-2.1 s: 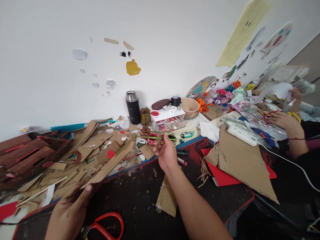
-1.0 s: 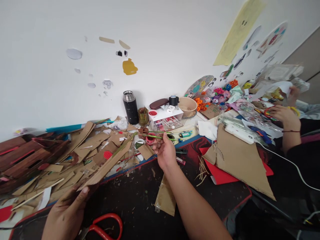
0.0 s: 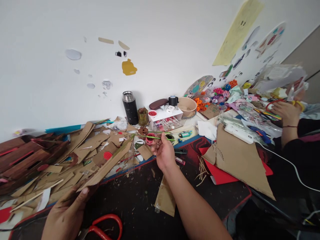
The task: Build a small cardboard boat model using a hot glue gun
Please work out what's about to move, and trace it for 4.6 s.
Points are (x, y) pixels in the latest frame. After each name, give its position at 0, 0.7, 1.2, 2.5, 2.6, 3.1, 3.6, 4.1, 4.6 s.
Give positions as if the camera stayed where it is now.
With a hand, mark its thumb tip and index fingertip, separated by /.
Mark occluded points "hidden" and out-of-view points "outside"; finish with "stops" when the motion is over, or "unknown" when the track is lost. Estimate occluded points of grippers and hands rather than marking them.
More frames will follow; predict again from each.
green paintbrush: (154, 137) (155, 137) (152, 139) (154, 138) (153, 139) (153, 139) (149, 142) stops
right hand: (161, 129)/(158, 139) (163, 128)/(159, 138) (159, 130)/(155, 141) (161, 130)/(158, 140) (160, 130)/(157, 140) (160, 131)/(155, 141) (156, 133)/(150, 143) (154, 134)/(148, 144) (152, 135)/(147, 146)

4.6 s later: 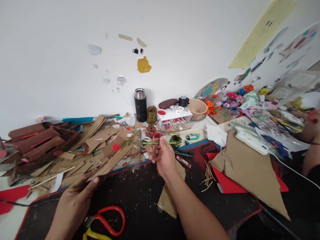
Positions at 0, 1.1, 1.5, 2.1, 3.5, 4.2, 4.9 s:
green paintbrush: (155, 143) (148, 149) (146, 150) (152, 146) (149, 148) (148, 149) (144, 152)
left hand: (102, 175)/(101, 175) (101, 174)/(104, 168) (101, 174)/(105, 169) stops
right hand: (161, 134)/(154, 144) (153, 139)/(148, 149) (150, 141)/(145, 149) (155, 138)/(150, 149) (152, 140)/(147, 148) (150, 141)/(145, 149) (147, 144)/(142, 152)

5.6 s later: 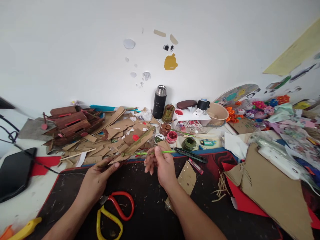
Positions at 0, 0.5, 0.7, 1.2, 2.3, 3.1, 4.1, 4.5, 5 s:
green paintbrush: (151, 153) (156, 150) (149, 153) (151, 152) (148, 152) (147, 155) (146, 157) (144, 159) (142, 162)
right hand: (157, 145)/(149, 153) (159, 144)/(152, 151) (155, 145)/(148, 153) (155, 146)/(148, 153) (151, 151)/(144, 154) (149, 153)/(141, 157) (149, 153)/(142, 157) (145, 156)/(138, 161) (142, 161)/(135, 165)

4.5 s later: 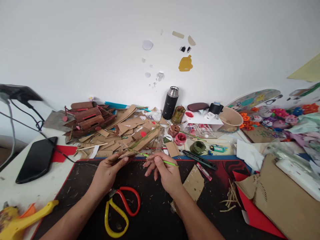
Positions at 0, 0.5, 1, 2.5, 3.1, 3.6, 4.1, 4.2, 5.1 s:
green paintbrush: (153, 158) (151, 161) (146, 163) (153, 161) stops
right hand: (155, 156)/(147, 160) (152, 160)/(144, 163) (148, 163)/(140, 167) (154, 158)/(146, 163) (156, 156)/(148, 161) stops

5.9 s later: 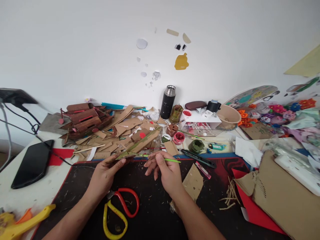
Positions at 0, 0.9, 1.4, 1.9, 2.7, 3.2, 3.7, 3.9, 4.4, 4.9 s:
green paintbrush: (155, 158) (166, 151) (166, 151) (171, 148) (167, 150) (168, 150) (159, 154) (161, 153) (152, 158) (160, 154)
right hand: (157, 152)/(149, 159) (171, 143)/(161, 150) (171, 143)/(161, 150) (176, 141)/(167, 147) (173, 141)/(164, 148) (172, 142)/(163, 149) (164, 146)/(155, 155) (165, 146)/(156, 153) (157, 151)/(149, 159) (165, 146)/(156, 153)

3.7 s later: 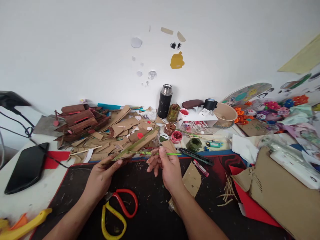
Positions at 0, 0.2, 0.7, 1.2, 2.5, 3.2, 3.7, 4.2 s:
green paintbrush: (157, 153) (159, 153) (149, 158) (158, 153) (156, 156) (145, 161) (146, 160) (170, 150)
right hand: (161, 146)/(152, 154) (162, 145)/(154, 152) (154, 151)/(146, 159) (162, 146)/(153, 153) (160, 148)/(150, 155) (150, 155)/(141, 163) (151, 154)/(142, 162) (175, 142)/(164, 149)

